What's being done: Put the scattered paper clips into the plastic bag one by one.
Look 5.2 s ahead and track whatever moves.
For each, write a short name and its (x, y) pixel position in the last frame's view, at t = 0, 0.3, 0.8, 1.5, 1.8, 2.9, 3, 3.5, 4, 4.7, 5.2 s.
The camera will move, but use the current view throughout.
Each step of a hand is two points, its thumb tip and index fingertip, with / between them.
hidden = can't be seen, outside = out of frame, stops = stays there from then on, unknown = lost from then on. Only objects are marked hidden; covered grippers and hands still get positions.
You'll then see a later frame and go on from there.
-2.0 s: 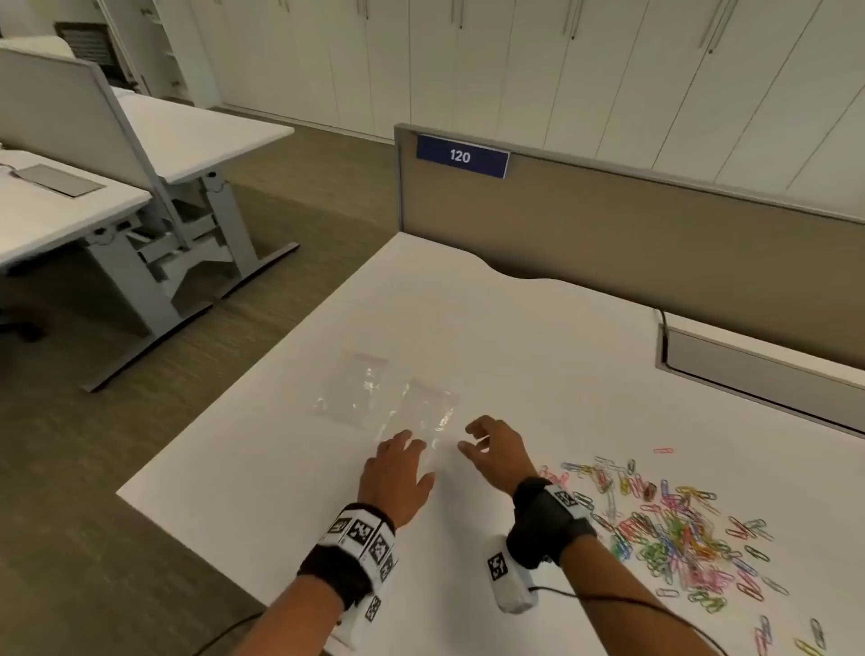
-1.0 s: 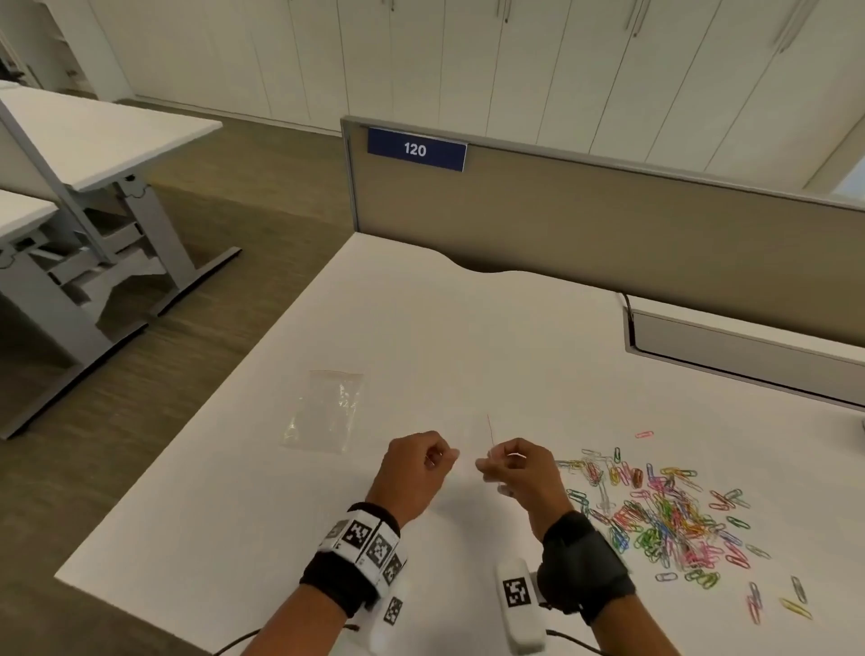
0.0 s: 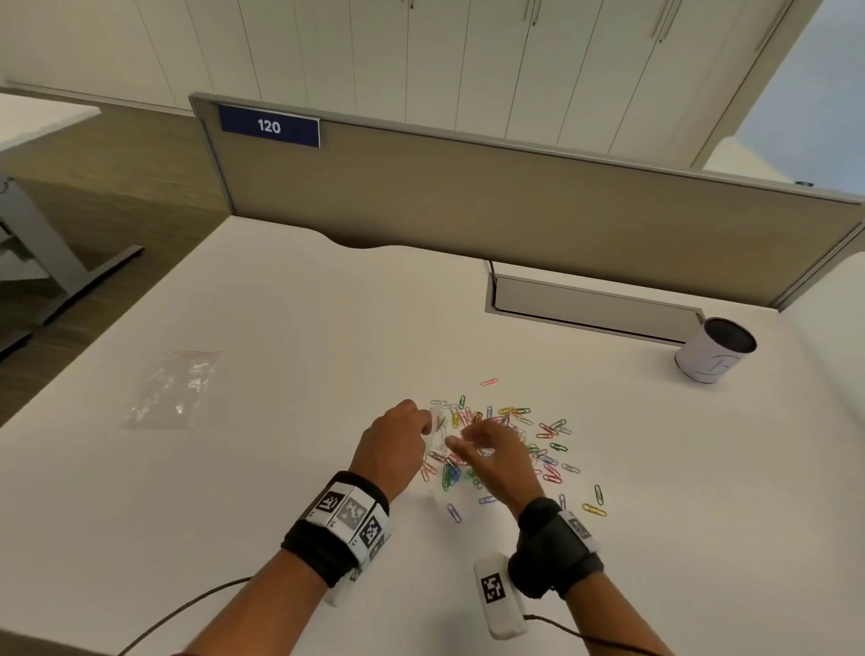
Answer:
left hand: (415, 430)/(429, 429) (439, 450)/(441, 428) (445, 456)/(446, 430) (449, 454)/(453, 430) (446, 456)/(452, 428) (444, 452)/(443, 415) stops
right hand: (448, 438)/(462, 439) (482, 469)/(496, 421) (515, 454)/(503, 446) (508, 454)/(500, 446) (520, 440)/(517, 435) (462, 428)/(453, 420) (479, 432)/(478, 420) (507, 489)/(502, 465) (523, 461)/(524, 455) (436, 448)/(438, 443) (450, 429)/(443, 430)

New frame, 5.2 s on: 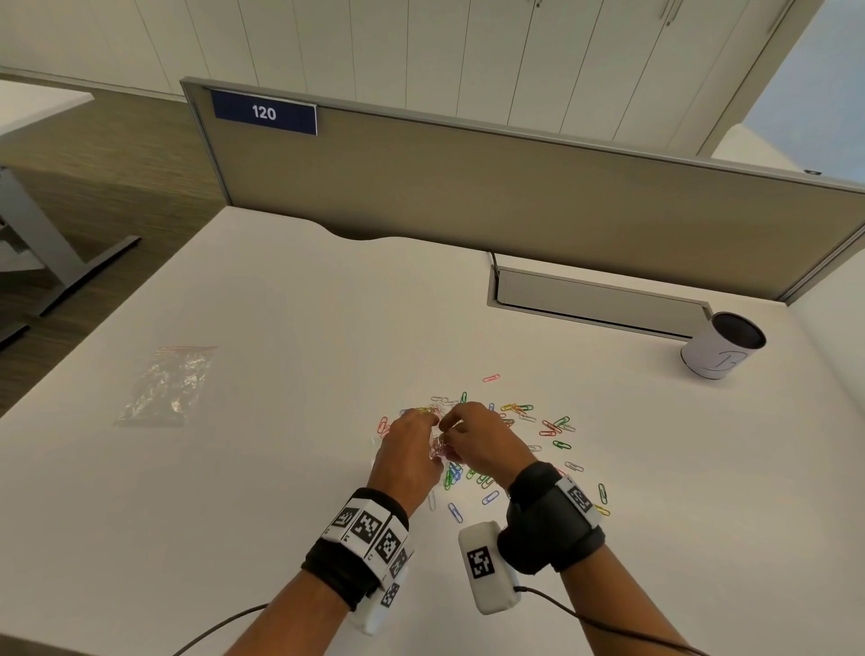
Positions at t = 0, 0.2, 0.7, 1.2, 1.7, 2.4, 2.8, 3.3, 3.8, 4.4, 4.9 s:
transparent plastic bag: (435, 440) (433, 439) (422, 439) (422, 439) (423, 438) (423, 444) (422, 442) (416, 444) (424, 446) stops
left hand: (443, 459)/(442, 420) (443, 457)/(438, 414) (416, 447)/(420, 412) (425, 445)/(423, 414) (424, 452)/(424, 420) (431, 465)/(424, 417) (434, 463)/(427, 412) (403, 442)/(420, 434) (421, 445)/(420, 422) (430, 459)/(428, 431) (440, 467)/(433, 433)
right hand: (451, 429)/(444, 429) (444, 438)/(442, 421) (460, 464)/(481, 423) (477, 467)/(467, 455) (488, 452)/(488, 436) (437, 464)/(434, 449) (429, 440)/(438, 423) (485, 444)/(498, 426) (479, 504)/(484, 458) (509, 471)/(503, 466) (444, 437)/(445, 428)

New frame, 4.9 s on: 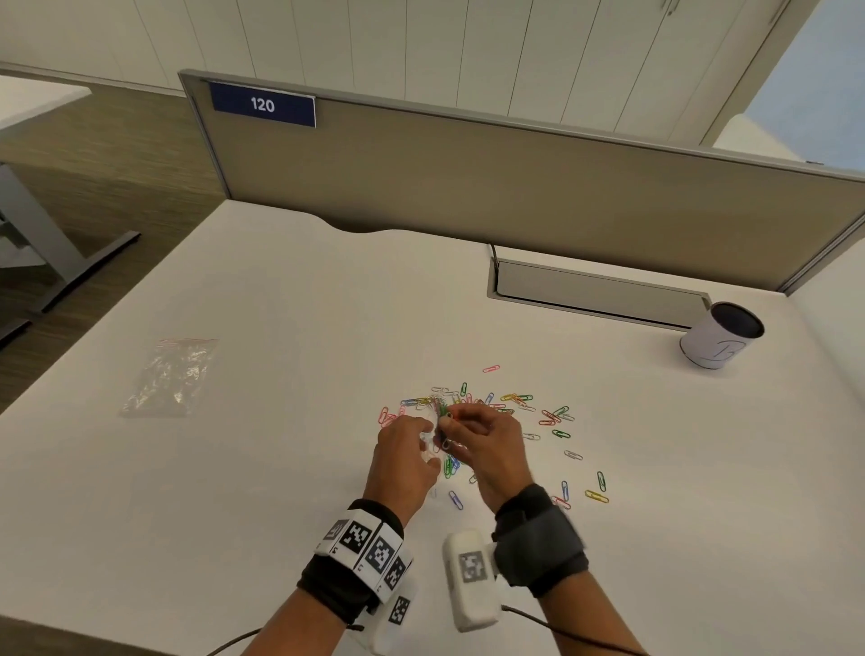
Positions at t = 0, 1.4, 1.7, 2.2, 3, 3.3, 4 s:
transparent plastic bag: (428, 436) (439, 433) (442, 436) (420, 442) (405, 451) (412, 452) (419, 458)
left hand: (441, 454)/(433, 422) (448, 458)/(435, 420) (452, 458)/(437, 419) (431, 459)/(417, 417) (416, 472)/(404, 429) (425, 472)/(412, 431) (435, 479)/(426, 437)
right hand: (444, 425)/(445, 416) (523, 491)/(555, 443) (551, 499)/(570, 467) (535, 450)/(532, 420) (520, 468)/(512, 464) (533, 463)/(525, 464) (431, 456)/(432, 454)

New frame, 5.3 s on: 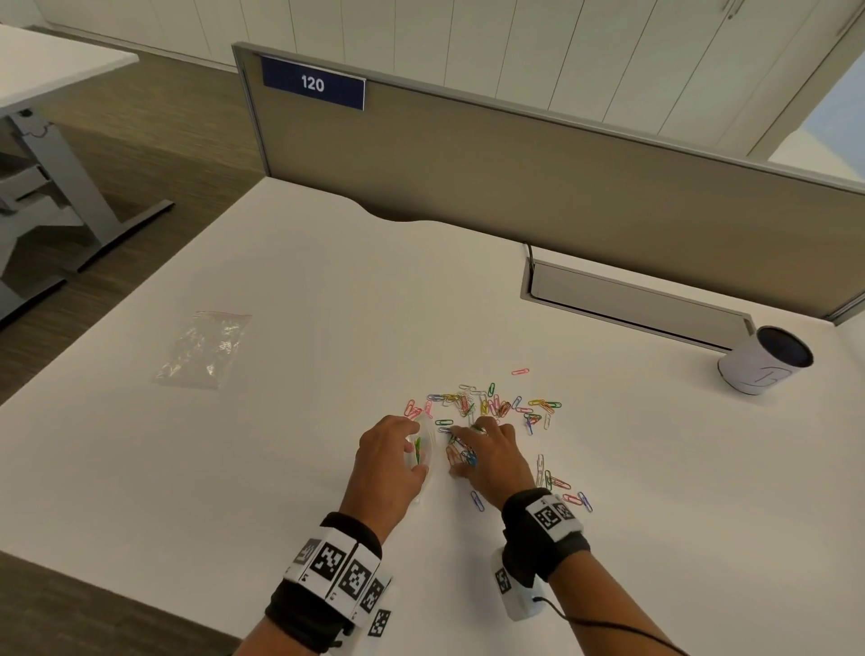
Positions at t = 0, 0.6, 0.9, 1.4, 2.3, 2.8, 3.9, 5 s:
left hand: (426, 462)/(420, 422) (436, 464)/(428, 422) (444, 468)/(435, 426) (440, 460)/(433, 420) (417, 443)/(413, 419) (413, 441)/(420, 428) (414, 441)/(422, 420) (427, 441)/(426, 412)
right hand: (453, 469)/(454, 431) (488, 446)/(484, 438) (478, 432)/(473, 422) (441, 445)/(437, 440) (508, 461)/(512, 439) (495, 476)/(510, 436) (502, 462)/(498, 459) (432, 442)/(432, 438)

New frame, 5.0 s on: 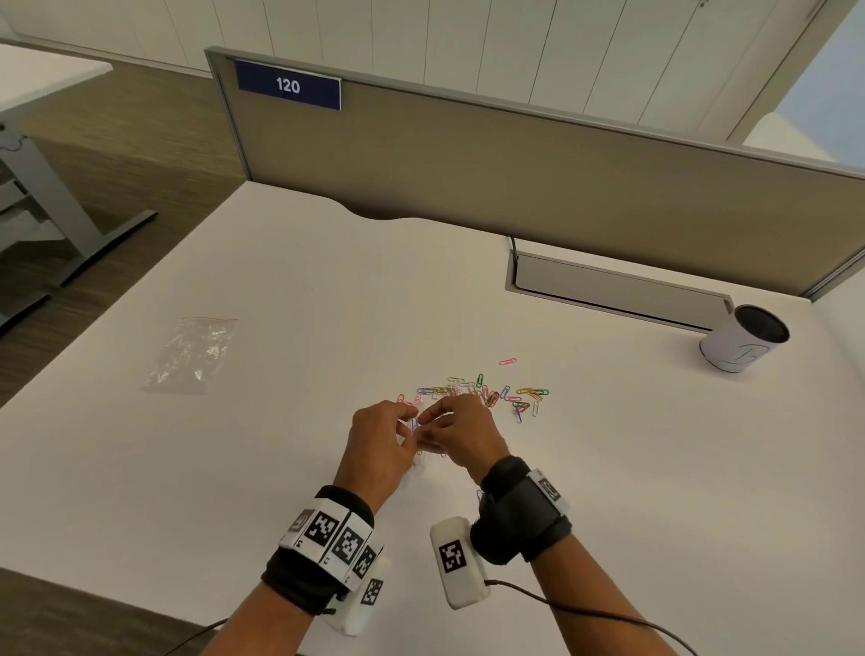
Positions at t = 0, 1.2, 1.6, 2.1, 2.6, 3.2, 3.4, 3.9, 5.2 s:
transparent plastic bag: (414, 440) (353, 421) (373, 422) (390, 425) (407, 424) (405, 431) stops
colorful paper clips: (487, 398) (463, 390) (470, 393) (477, 399) (472, 394) (472, 394) (472, 394) (472, 394) (452, 394)
left hand: (417, 433)/(414, 404) (353, 419)/(354, 393) (372, 418)/(375, 393) (391, 423)/(393, 397) (410, 428)/(405, 397) (412, 430)/(411, 398) (409, 428)/(405, 395) (408, 431)/(405, 399) (411, 439)/(406, 405)
right hand: (421, 433)/(422, 429) (424, 431)/(405, 414) (439, 450)/(423, 429) (464, 432)/(457, 435) (440, 410)/(437, 404) (422, 427)/(409, 418) (435, 414)/(421, 402) (486, 489)/(506, 453) (474, 449)/(484, 385)

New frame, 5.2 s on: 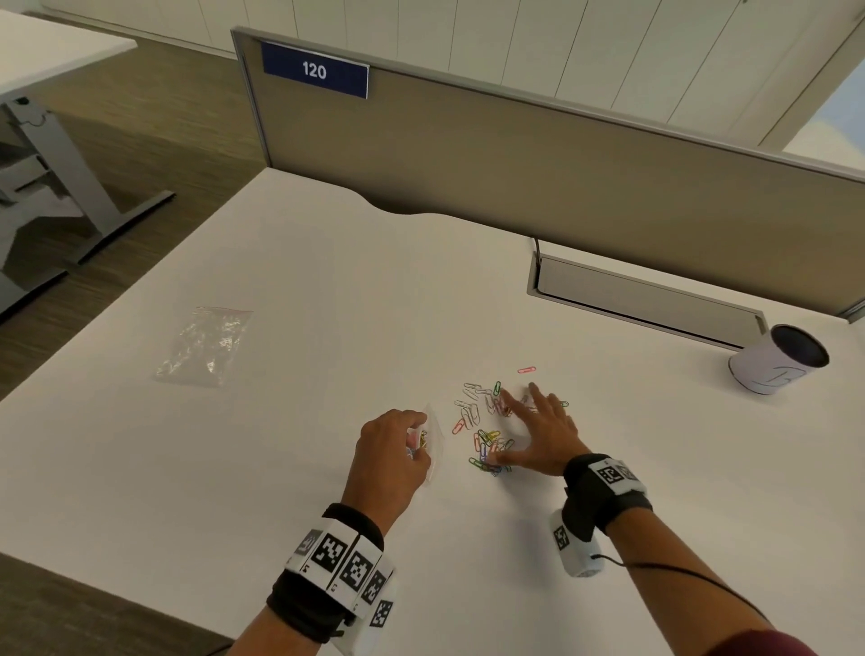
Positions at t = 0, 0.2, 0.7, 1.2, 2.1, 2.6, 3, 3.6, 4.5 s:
colorful paper clips: (491, 427) (492, 435) (494, 447) (518, 457) (434, 460) (417, 480) (425, 464) (484, 446) (475, 448)
left hand: (427, 450)/(423, 413) (426, 451)/(428, 417) (426, 453)/(428, 420) (434, 450)/(435, 416) (435, 447)/(425, 407) (434, 446)/(424, 407) (435, 436)/(431, 410) (425, 431)/(423, 414) (420, 433)/(425, 414)
right hand: (490, 461)/(503, 393) (482, 470)/(477, 417) (503, 449)/(499, 446) (501, 427)/(503, 418) (437, 434)/(434, 429) (445, 419)/(429, 423) (452, 433)/(445, 417) (491, 463)/(493, 435) (494, 437)/(489, 442)

